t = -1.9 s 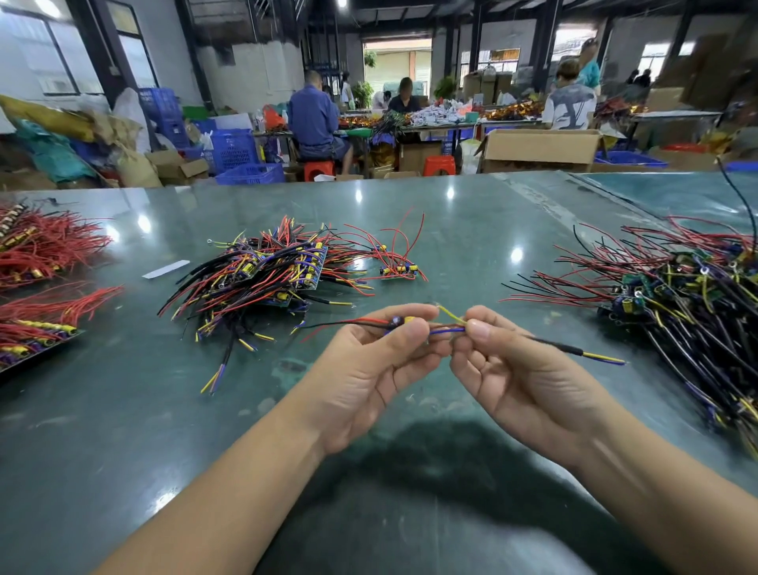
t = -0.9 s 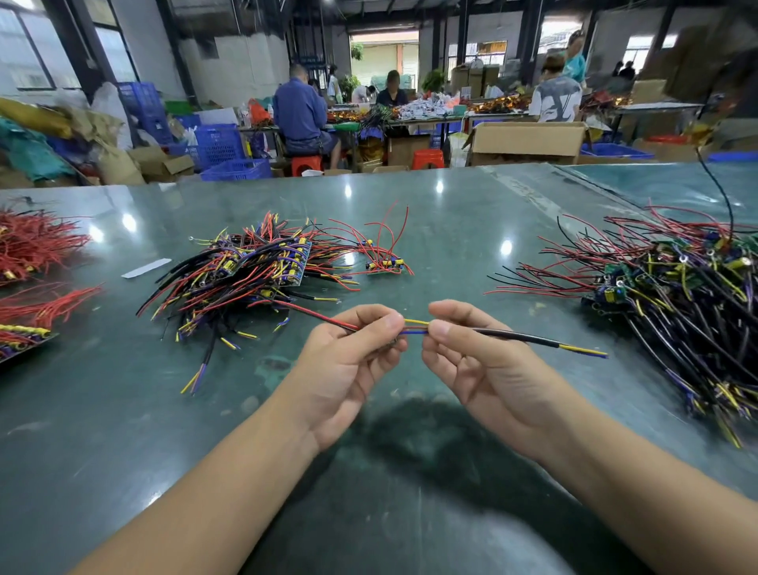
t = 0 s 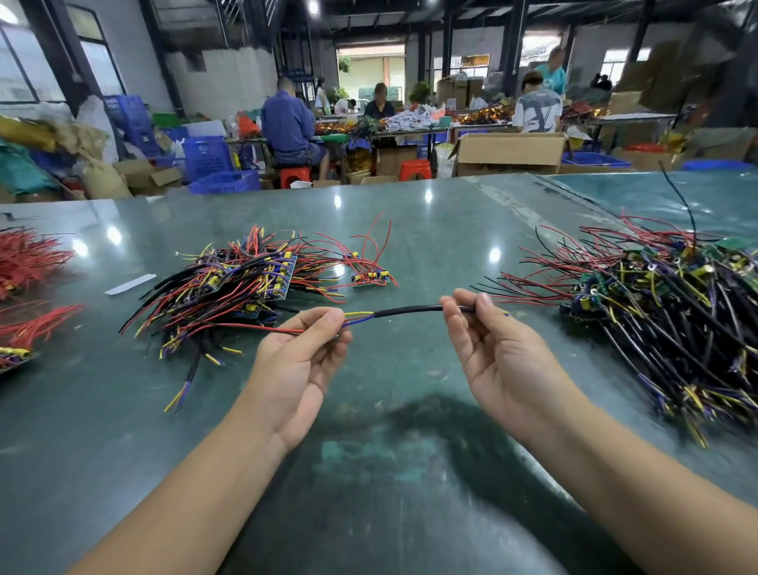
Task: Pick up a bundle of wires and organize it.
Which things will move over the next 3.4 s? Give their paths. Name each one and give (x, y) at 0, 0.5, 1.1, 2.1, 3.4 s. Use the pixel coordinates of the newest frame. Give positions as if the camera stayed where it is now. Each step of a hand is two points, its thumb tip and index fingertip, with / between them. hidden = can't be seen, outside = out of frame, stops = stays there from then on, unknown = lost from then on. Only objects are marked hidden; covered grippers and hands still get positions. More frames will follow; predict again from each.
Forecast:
small circuit board with wires and black cable: (328, 326) (323, 339) (374, 338) hidden hidden
left hand: (340, 316)/(339, 312) (355, 330)/(354, 328) (376, 331)/(379, 313) (307, 336)/(319, 314) (401, 325)/(401, 301)
right hand: (473, 296)/(454, 298) (425, 333)/(442, 278) (399, 348)/(382, 314) (455, 343)/(432, 343) (452, 307)/(433, 311)

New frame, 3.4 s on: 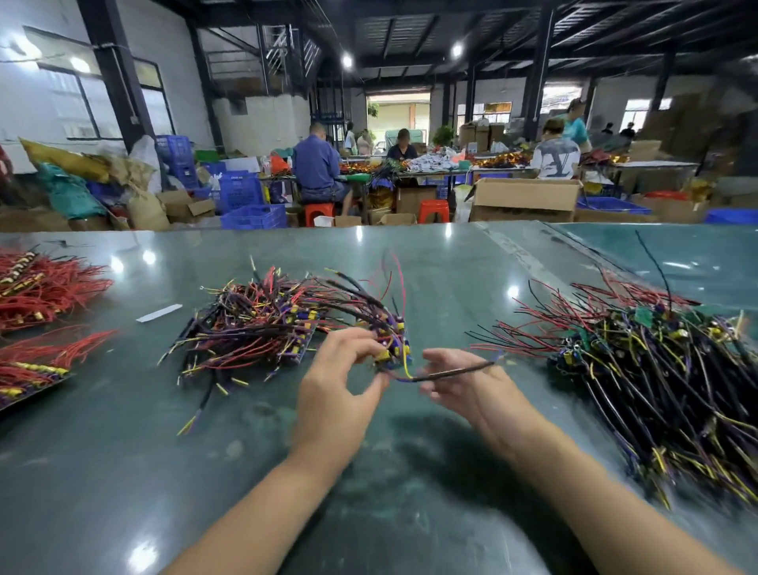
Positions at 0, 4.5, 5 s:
strip of wired circuit boards: (381, 332) (375, 416) (378, 415)
small circuit board with wires and black cable: (390, 346) (406, 414) (408, 414)
small circuit board with wires and black cable: (396, 358) (425, 417) (427, 417)
right hand: (434, 358)/(418, 360) (421, 413)/(408, 410) (425, 412)/(404, 404)

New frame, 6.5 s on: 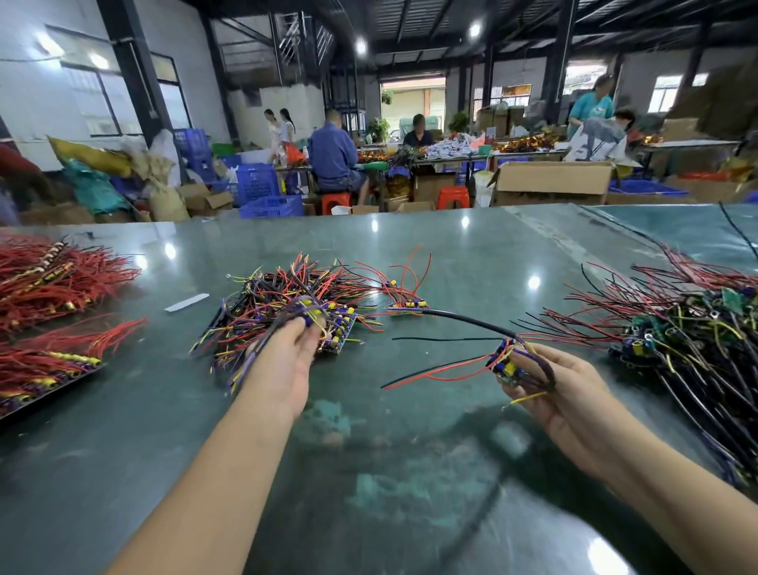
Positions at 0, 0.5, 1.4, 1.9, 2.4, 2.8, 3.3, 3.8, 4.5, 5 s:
strip of wired circuit boards: (308, 313) (306, 327) (312, 338) stops
small circuit board with wires and black cable: (501, 360) (489, 358) (448, 373) (450, 378) (448, 383) (447, 387) (379, 340) (427, 361) (454, 374) (459, 378)
small circuit board with wires and black cable: (512, 372) (500, 370) (468, 374) (470, 379) (468, 384) (468, 387) (518, 369) hidden hidden hidden
left hand: (307, 322)/(315, 311) (324, 322)/(307, 341) (452, 382)/(459, 368) (459, 387)/(458, 377) (461, 395)/(465, 388) (452, 397)/(466, 384) (387, 336)/(379, 333) (443, 363)/(423, 352) (444, 367)/(454, 346) (417, 340)/(419, 364)
right hand: (507, 353)/(498, 350) (506, 357)/(491, 353) (477, 364)/(457, 368) (462, 394)/(449, 391) (469, 395)/(453, 393) (469, 392)/(450, 392) (509, 373)/(517, 374) (457, 376)/(448, 388) (467, 375)/(457, 384) (475, 380)/(466, 389)

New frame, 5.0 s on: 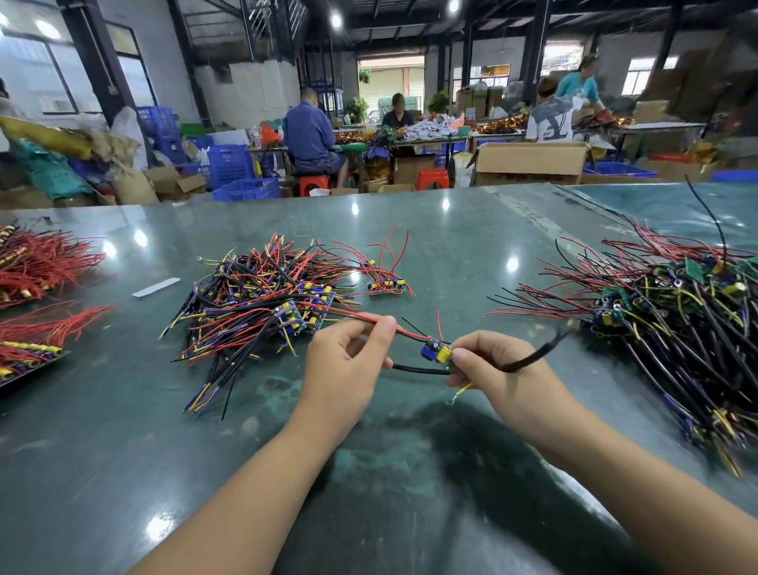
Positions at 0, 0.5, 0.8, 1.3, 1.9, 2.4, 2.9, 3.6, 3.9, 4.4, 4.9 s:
small circuit board with wires and black cable: (437, 352) (431, 356) (441, 355) (416, 374) (425, 362) (422, 366) (403, 355) (390, 356) (382, 356) (384, 359) (387, 359)
left hand: (394, 316)/(397, 339) (381, 316)/(390, 346) (389, 320)/(401, 346) (362, 315)/(381, 328) (416, 341)/(422, 338) (418, 336)/(431, 339) (426, 336)/(430, 338) (430, 359)/(450, 357) (418, 358)/(432, 363) (419, 365)/(445, 370) (432, 368)/(442, 371)
right hand: (453, 354)/(444, 363) (445, 354)/(439, 368) (440, 350)/(437, 352) (417, 373)/(413, 383) (438, 359)/(423, 369) (428, 359)/(420, 372) (455, 337)/(456, 355) (473, 318)/(476, 332) (507, 301)/(481, 318) (530, 302)/(519, 320) (530, 305)/(513, 321)

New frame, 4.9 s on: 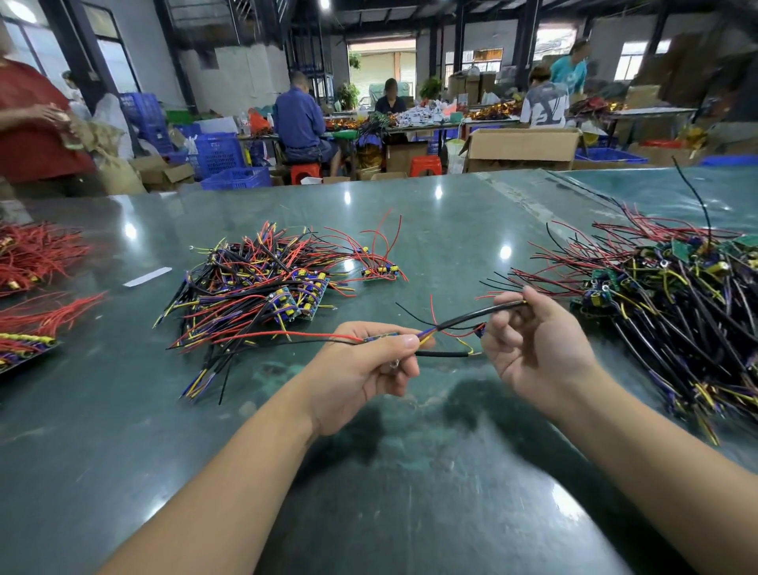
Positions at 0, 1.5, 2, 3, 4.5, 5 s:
small circuit board with wires and black cable: (381, 340) (396, 362) (554, 226) (630, 266) (623, 268) (623, 268)
small circuit board with wires and black cable: hidden (493, 331) (493, 331) (493, 331) (443, 363) (423, 376)
left hand: (425, 347)/(436, 350) (433, 382)/(435, 397) (404, 308)/(407, 305) (405, 330)/(415, 318) (429, 346)/(428, 336) (411, 332)/(402, 339)
right hand: (521, 285)/(504, 300) (418, 359)/(437, 385) (556, 256)/(548, 276) (627, 269)/(645, 267) (427, 350)/(417, 350) (409, 390)/(416, 381)

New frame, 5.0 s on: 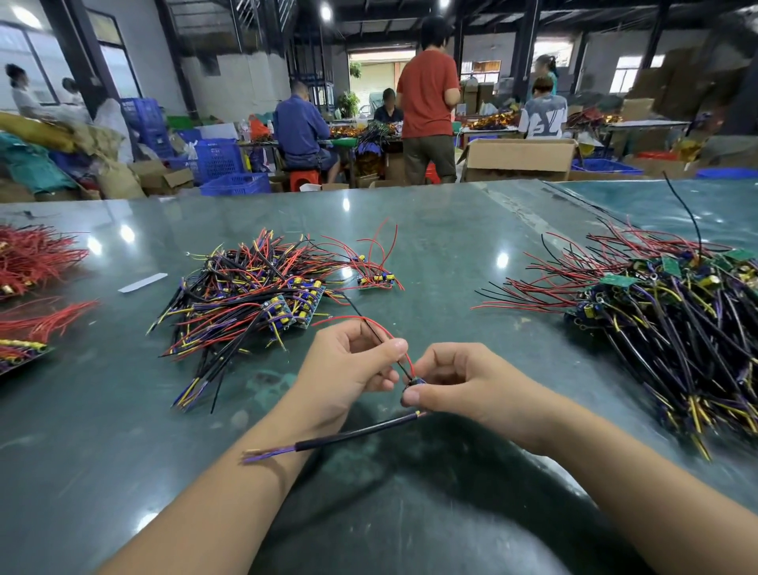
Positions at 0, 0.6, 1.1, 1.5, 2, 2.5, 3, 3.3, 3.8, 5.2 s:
small circuit board with wires and black cable: (416, 388) (412, 388) (418, 362) (402, 380) (396, 408) (407, 368) (387, 348) (386, 348) (376, 340) (381, 349)
left hand: (404, 343)/(395, 350) (355, 315)/(331, 319) (418, 337)/(427, 337) (377, 320)/(388, 333) (326, 302)/(333, 312) (382, 313)/(390, 306) (390, 331)/(389, 334) (384, 331)/(385, 333) (374, 322)/(388, 320) (399, 335)/(399, 335)
right hand: (401, 401)/(408, 393) (418, 398)/(394, 387) (419, 371)/(397, 358) (401, 390)/(388, 379) (397, 424)/(379, 414) (406, 381)/(391, 360) (397, 383)/(410, 355) (434, 359)/(425, 360) (426, 346)/(417, 360) (415, 346)/(417, 370)

